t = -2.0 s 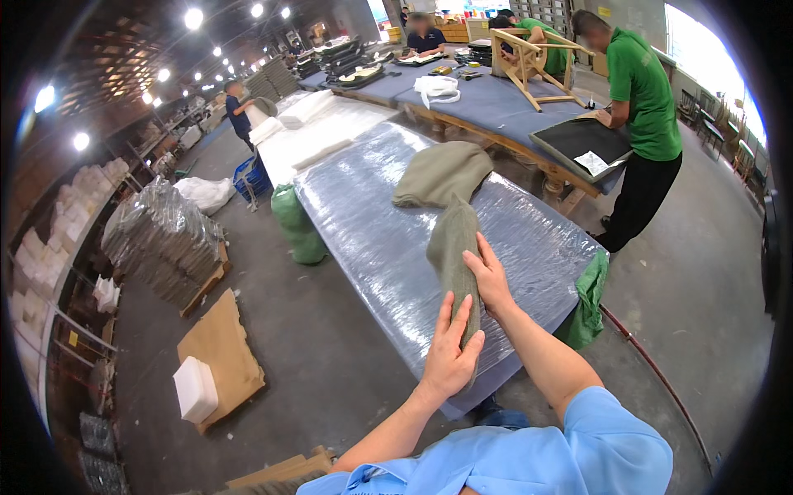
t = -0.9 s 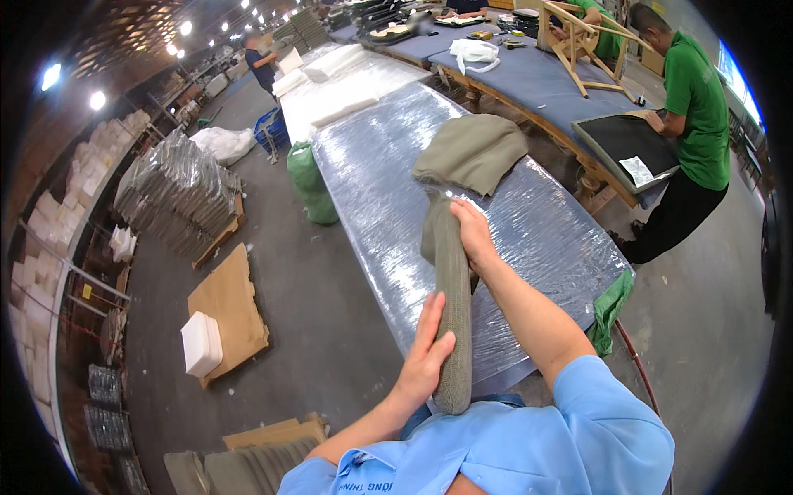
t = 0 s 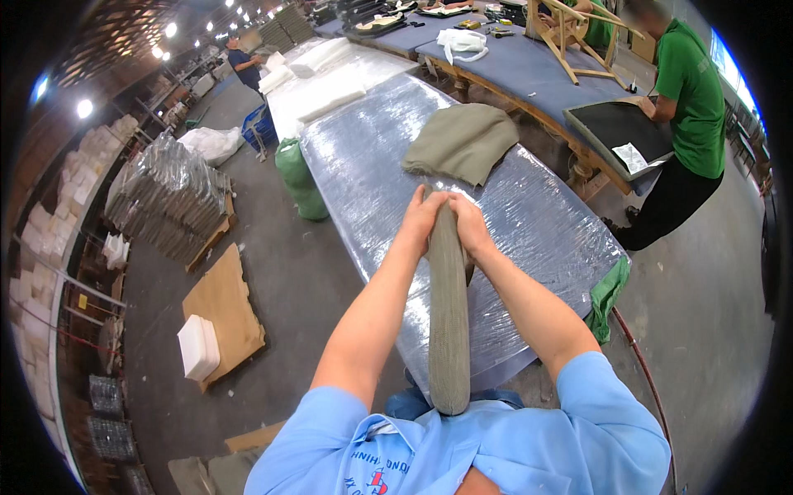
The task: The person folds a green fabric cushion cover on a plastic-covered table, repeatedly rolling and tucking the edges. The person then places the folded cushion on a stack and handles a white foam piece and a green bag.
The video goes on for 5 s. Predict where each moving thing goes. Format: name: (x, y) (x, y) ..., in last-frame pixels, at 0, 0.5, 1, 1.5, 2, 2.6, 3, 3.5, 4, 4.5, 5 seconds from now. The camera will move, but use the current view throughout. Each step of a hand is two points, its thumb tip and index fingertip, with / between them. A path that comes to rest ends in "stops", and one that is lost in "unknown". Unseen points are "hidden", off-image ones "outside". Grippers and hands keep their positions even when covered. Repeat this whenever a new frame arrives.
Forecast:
olive green fabric cushion: (449, 303) (451, 294) (449, 289) (447, 291) (439, 286) (450, 286) (449, 285) (437, 293) (431, 294) (437, 300) (438, 282)
left hand: (444, 189)/(424, 186) (440, 190)/(423, 179) (425, 185)/(429, 186) (442, 179)/(446, 184) (429, 177)/(435, 191) (441, 180)/(458, 197) (439, 180)/(450, 196) (442, 180)/(444, 198) (404, 169)/(431, 190) (418, 174)/(428, 198) (398, 192)/(401, 184)
right hand: (454, 201)/(441, 194) (446, 160)/(447, 181) (448, 160)/(453, 180) (461, 161)/(458, 183) (447, 176)/(450, 199) (479, 170)/(479, 183) (469, 168)/(468, 186) (454, 175)/(450, 190) (439, 174)/(437, 190) (439, 178)/(436, 194) (442, 178)/(437, 170)

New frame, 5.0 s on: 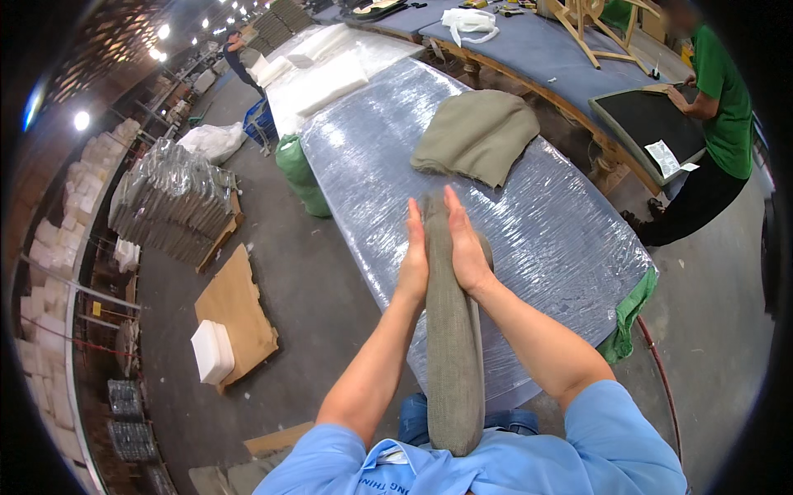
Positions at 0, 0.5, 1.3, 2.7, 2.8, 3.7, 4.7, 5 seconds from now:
olive green fabric cushion: (454, 324) (449, 329) (442, 325) (457, 307) (456, 306) (454, 311) (459, 320) (464, 317)
left hand: (405, 218)/(410, 200) (407, 219)/(410, 209) (427, 240)/(414, 211) (455, 191)/(449, 178) (444, 184)/(446, 175) (449, 216)/(419, 194) (421, 288)/(421, 261) (450, 294)/(430, 255)
right hand: (459, 204)/(452, 185) (454, 217)/(449, 196) (448, 230)/(437, 210) (465, 167)/(453, 185) (461, 165)/(447, 183) (459, 171)/(456, 193) (456, 263)/(458, 228) (463, 275)/(462, 237)

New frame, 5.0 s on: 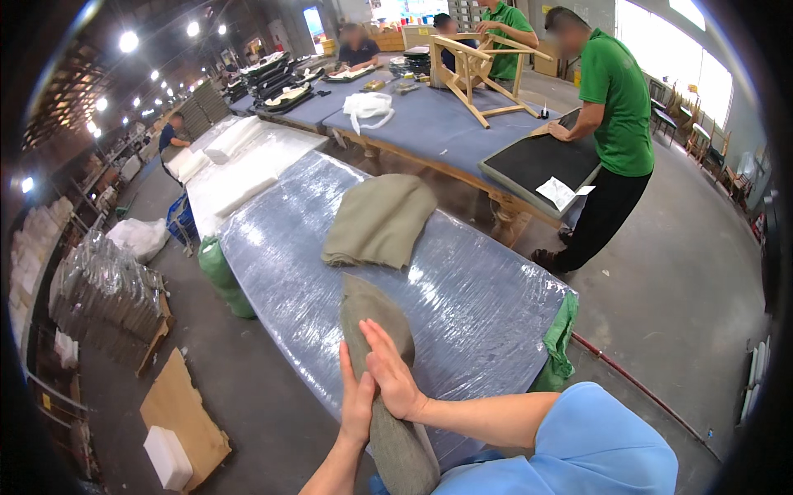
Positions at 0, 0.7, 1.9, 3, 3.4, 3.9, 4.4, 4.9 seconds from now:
olive green fabric cushion: (384, 390) (373, 384) (372, 392) (380, 406) (361, 391) (361, 387) (385, 386) (385, 385)
left hand: (366, 373)/(343, 343) (393, 439)/(351, 395) (409, 473)/(361, 432) outside/(374, 444) (401, 444)/(332, 395) (407, 437)/(340, 391) (460, 473)/(418, 441) (420, 460)/(410, 426)
right hand: (372, 355)/(367, 323) (390, 388)/(387, 361) (392, 400)/(387, 371) (411, 392)/(393, 369) (359, 336)/(356, 316) (355, 337)/(354, 318) (372, 352)/(377, 318) (356, 310)/(363, 286)

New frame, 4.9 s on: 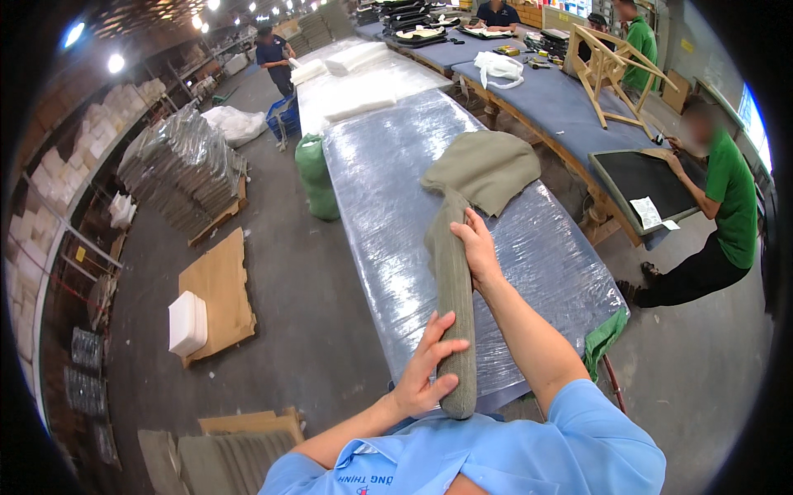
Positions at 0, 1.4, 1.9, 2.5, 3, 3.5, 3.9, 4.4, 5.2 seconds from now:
left hand: (458, 377)/(463, 340) (442, 171)/(435, 166) (442, 178)/(442, 173) (433, 190)/(435, 183) (460, 195)/(448, 181) (455, 220)/(447, 203) (452, 224)/(447, 208) (463, 248)/(446, 223) (455, 303)/(441, 265)
right hand: (455, 224)/(464, 210) (464, 174)/(455, 167) (466, 174)/(456, 168) (466, 180)/(459, 177) (474, 197)/(466, 179) (475, 215)/(464, 201) (481, 226)/(469, 210) (488, 252)/(476, 229) (478, 291)/(471, 266)

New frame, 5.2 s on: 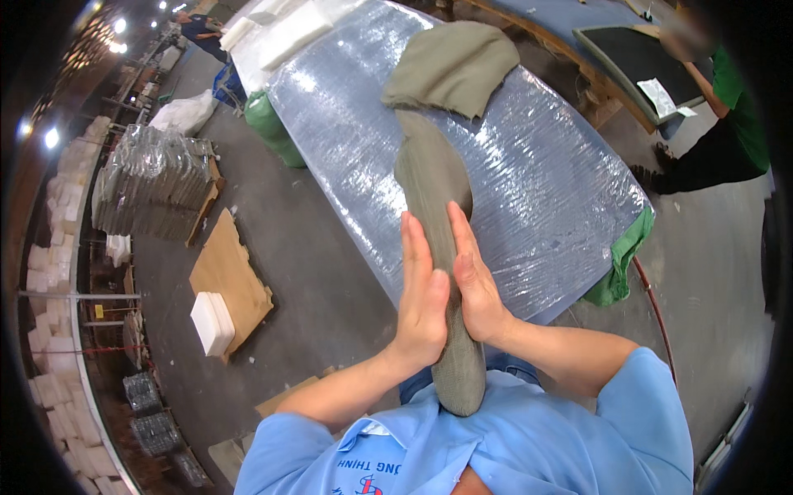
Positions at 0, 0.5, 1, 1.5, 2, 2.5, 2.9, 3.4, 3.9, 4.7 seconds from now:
olive green fabric cushion: (444, 257) (443, 260) (442, 264) (431, 260) (430, 265) (434, 304) (481, 330) (487, 345) stops
left hand: (437, 273)/(410, 220) (465, 335)/(427, 261) (432, 225)/(394, 170) (411, 128)/(412, 117) (387, 138)/(394, 131) (310, 292)/(335, 278) (400, 321)/(411, 324) (409, 296)/(411, 298) (427, 305)/(425, 306) (419, 295)/(416, 301)
right hand: (466, 251)/(454, 206) (474, 282)/(466, 231) (468, 228)/(467, 208) (460, 148)/(452, 171) (442, 158)/(445, 176) (515, 246)/(519, 246) (535, 255)/(554, 233) (437, 295)/(427, 271) (435, 299)/(447, 291) (435, 286)/(440, 281)

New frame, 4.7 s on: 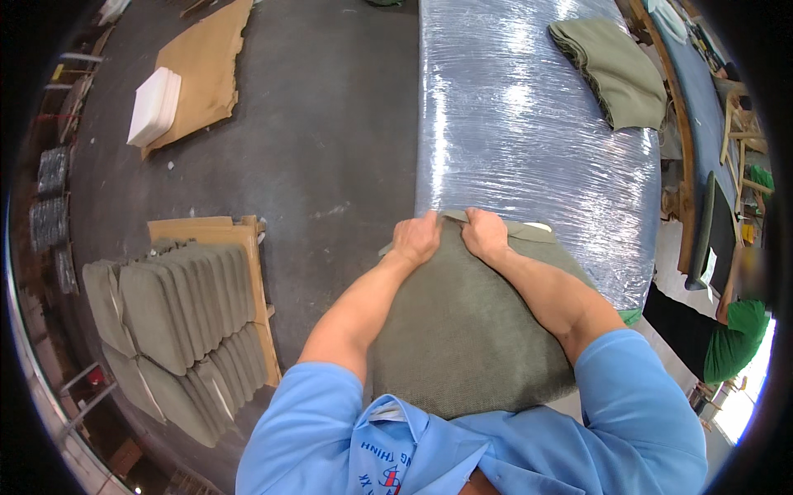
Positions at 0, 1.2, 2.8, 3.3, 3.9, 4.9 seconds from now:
olive green fabric cushion: (471, 322) (478, 322) (474, 304) (465, 280) (526, 337) (516, 293)
left hand: (442, 219)/(430, 221) (439, 224)/(429, 223) (361, 209)/(362, 215) (387, 308)/(407, 253) (547, 357)/(560, 280) (537, 290)/(540, 215)
right hand: (464, 222)/(469, 220) (495, 227)/(507, 224) (513, 214)/(525, 186) (534, 234)/(532, 229) (585, 323)/(577, 263) (589, 167)/(592, 130)

